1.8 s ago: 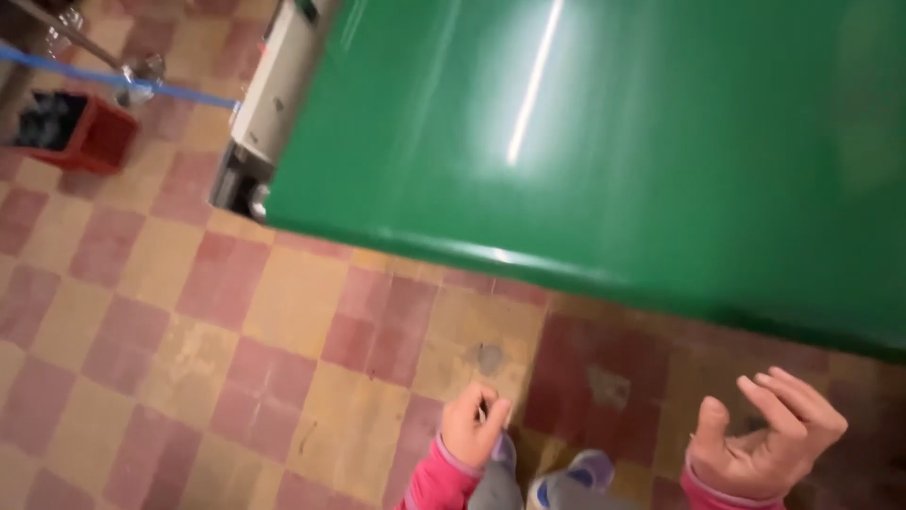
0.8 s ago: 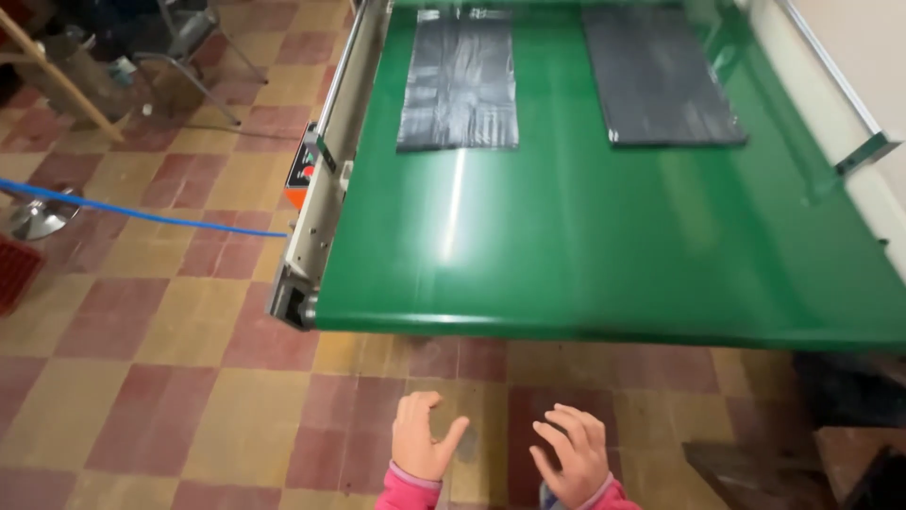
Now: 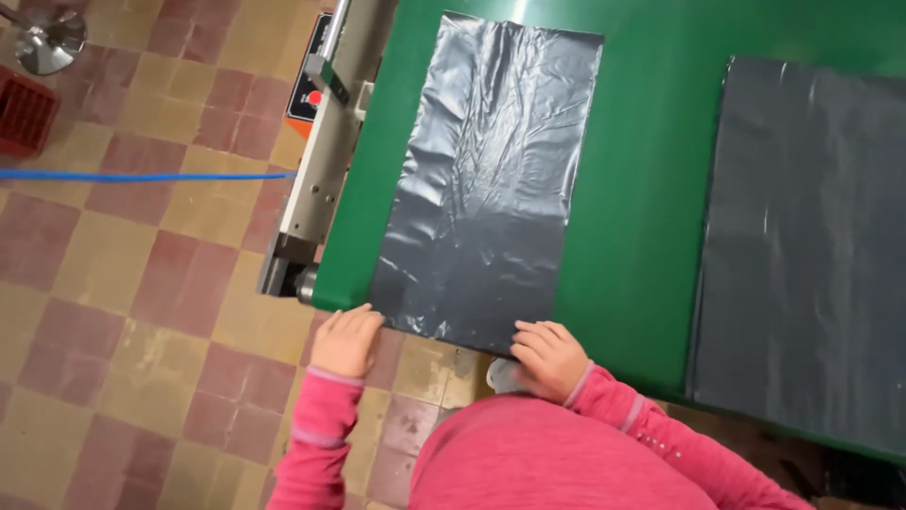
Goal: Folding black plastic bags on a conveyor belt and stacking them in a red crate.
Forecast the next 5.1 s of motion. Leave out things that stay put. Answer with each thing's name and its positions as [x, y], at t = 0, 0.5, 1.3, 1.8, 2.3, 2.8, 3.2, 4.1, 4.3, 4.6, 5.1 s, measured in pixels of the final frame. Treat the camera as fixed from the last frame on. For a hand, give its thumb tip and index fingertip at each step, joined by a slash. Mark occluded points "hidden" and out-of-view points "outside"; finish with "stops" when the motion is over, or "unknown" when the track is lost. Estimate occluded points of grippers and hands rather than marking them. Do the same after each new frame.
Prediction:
small black plastic bag: [488, 184] [516, 111] [513, 92] [485, 110] [487, 118] [514, 214] stops
large black plastic bag: [807, 248] [807, 248] [807, 248] [807, 248] [807, 248] [807, 248] [807, 248] outside outside outside outside
left hand: [383, 333]/[387, 312] [384, 274]/[389, 259] [456, 50]/[447, 38] [387, 102]/[430, 117] [433, 170]/[433, 158] [474, 196]/[472, 210] [493, 198]/[471, 200] [729, 353]/[722, 346] [726, 186]/[714, 184] [697, 146]/[684, 128] [686, 208]/[692, 209]
right hand: [514, 364]/[511, 343] [535, 288]/[531, 279] [560, 60]/[573, 37] [540, 164]/[534, 151] [528, 185]/[521, 166] [525, 250]/[524, 235] [556, 263]/[552, 254] [874, 411]/[868, 393] [902, 244]/outside [838, 167]/[854, 154] [844, 233]/[856, 221]

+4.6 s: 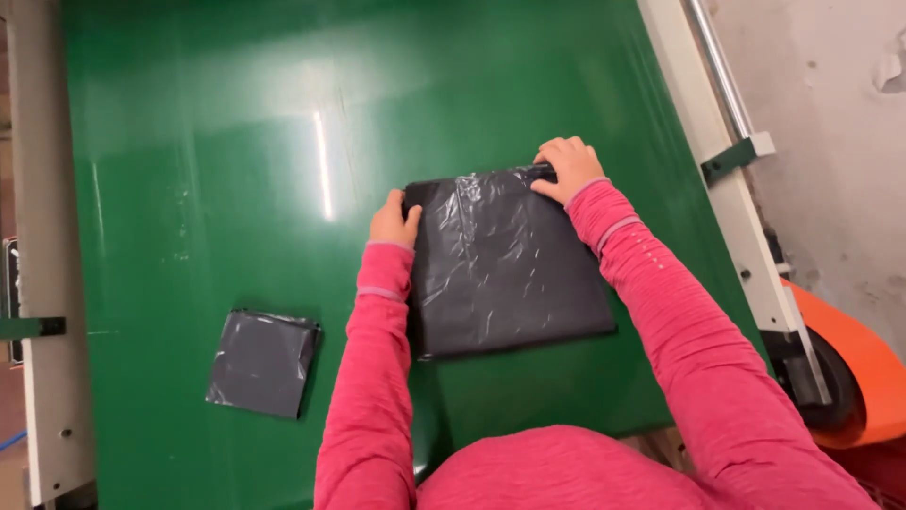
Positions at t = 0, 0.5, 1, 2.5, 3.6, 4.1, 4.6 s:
small black plastic bag: [263, 363] [263, 363] [263, 363] hidden outside hidden hidden
large black plastic bag: [507, 264] [499, 294] [499, 302] [317, 324] outside outside outside
left hand: [418, 206]/[401, 193] [432, 269]/[450, 257] [435, 363]/[401, 326] [247, 354]/[229, 352] outside outside outside
right hand: [533, 179]/[539, 163] [536, 259]/[535, 248] [549, 350]/[542, 339] [336, 350]/[337, 318] [533, 508]/[552, 495] outside outside

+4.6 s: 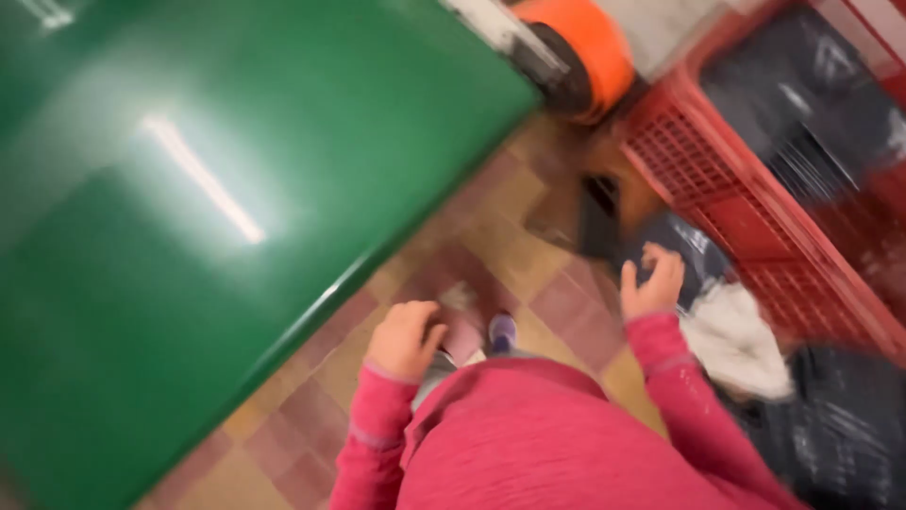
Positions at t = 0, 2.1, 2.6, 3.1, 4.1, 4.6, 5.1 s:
small black plastic bag: hidden [97, 322] outside [54, 361] [99, 334] [83, 359] [127, 353]
left hand: [434, 326]/[427, 308] outside/[16, 309] [12, 473]/[11, 465] [13, 418]/[12, 429] outside/[63, 325] [62, 407]/[26, 401] [140, 413]/[145, 404]

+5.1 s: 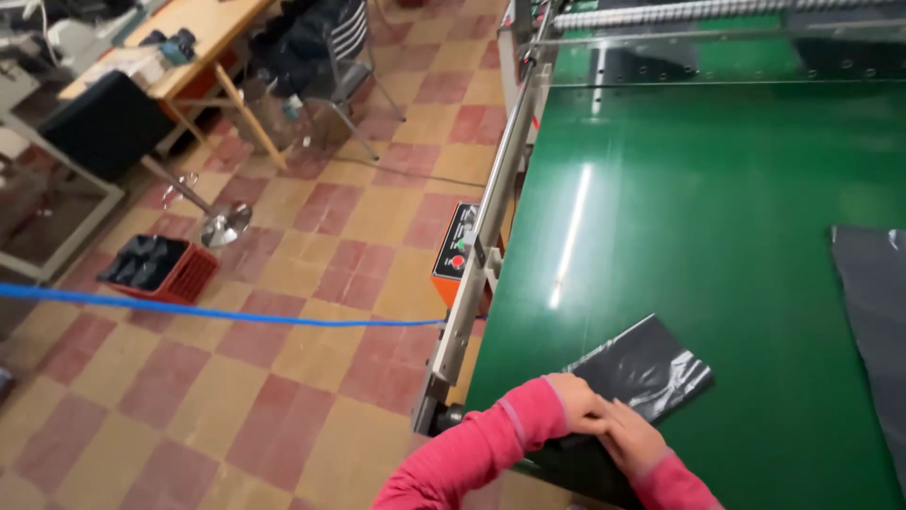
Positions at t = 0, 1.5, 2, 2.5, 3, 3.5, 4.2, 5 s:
small black plastic bag: [634, 380] [653, 383] [653, 383] [653, 383] [653, 383] [653, 383] [653, 383] [651, 431]
large black plastic bag: [878, 326] outside outside outside outside outside outside [693, 380]
left hand: [595, 422]/[589, 412] outside [803, 305]/[781, 299] [865, 357]/[837, 354] [819, 412]/[775, 381] outside outside [648, 377]/[622, 350]
right hand: [603, 431]/[596, 404] outside outside outside outside outside outside [682, 414]/[711, 395]

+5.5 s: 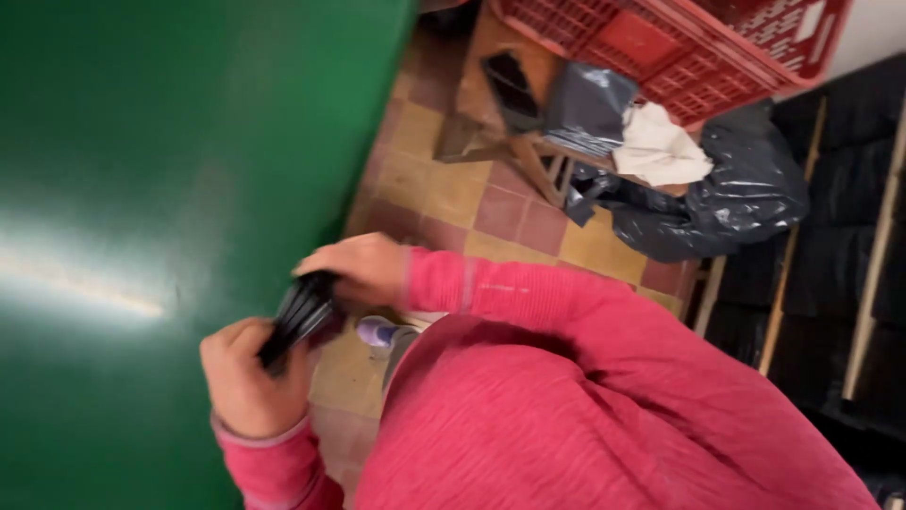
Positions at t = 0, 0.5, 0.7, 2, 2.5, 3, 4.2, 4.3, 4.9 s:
large black plastic bag: [306, 320] [598, 112] [579, 116] hidden hidden hidden hidden hidden [597, 107]
small black plastic bag: hidden hidden hidden outside [22, 464] [48, 441] [113, 454] [138, 438] [106, 435]
left hand: [293, 341]/[266, 329] [486, 274]/[479, 258] [478, 287]/[469, 276] outside outside outside [170, 497]/[169, 490] [138, 488]/[155, 470] [260, 336]/[191, 320]
right hand: [341, 295]/[296, 266] [629, 116]/[628, 106] [610, 113]/[620, 102] [252, 419]/[246, 424] outside outside [204, 472]/[162, 493] [244, 436]/[218, 452] [303, 276]/[250, 239]

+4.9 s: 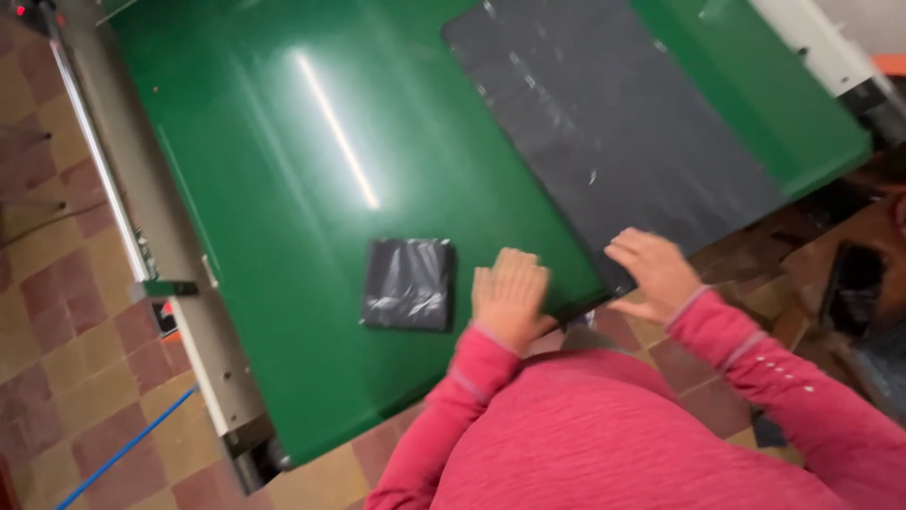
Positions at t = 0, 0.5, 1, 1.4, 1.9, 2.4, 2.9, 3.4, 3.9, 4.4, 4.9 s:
small black plastic bag: [408, 285] [408, 285] [408, 285] [408, 285] [408, 285] [408, 285] [408, 285] [408, 285] [468, 301] [543, 285] hidden
large black plastic bag: [609, 127] [587, 162] [548, 143] [550, 154] [565, 150] [607, 179] [629, 169] [444, 253] [476, 252] [499, 286] outside
left hand: [542, 312]/[525, 267] [613, 256]/[605, 253] [466, 80]/[450, 85] [481, 119]/[502, 124] [552, 187]/[505, 160] [610, 176]/[602, 180] [606, 135]/[585, 127] [397, 274]/[380, 266] [450, 254]/[422, 235] [563, 294]/[559, 280] [793, 400]/[806, 370]
right hand: [608, 301]/[607, 250] [736, 202]/[724, 190] [565, 26]/[564, 16] [579, 59]/[576, 45] [644, 145]/[635, 137] [617, 242]/[597, 228] [658, 187]/[649, 184] [467, 255]/[463, 227] [483, 268]/[503, 227] [560, 302]/[560, 265] outside

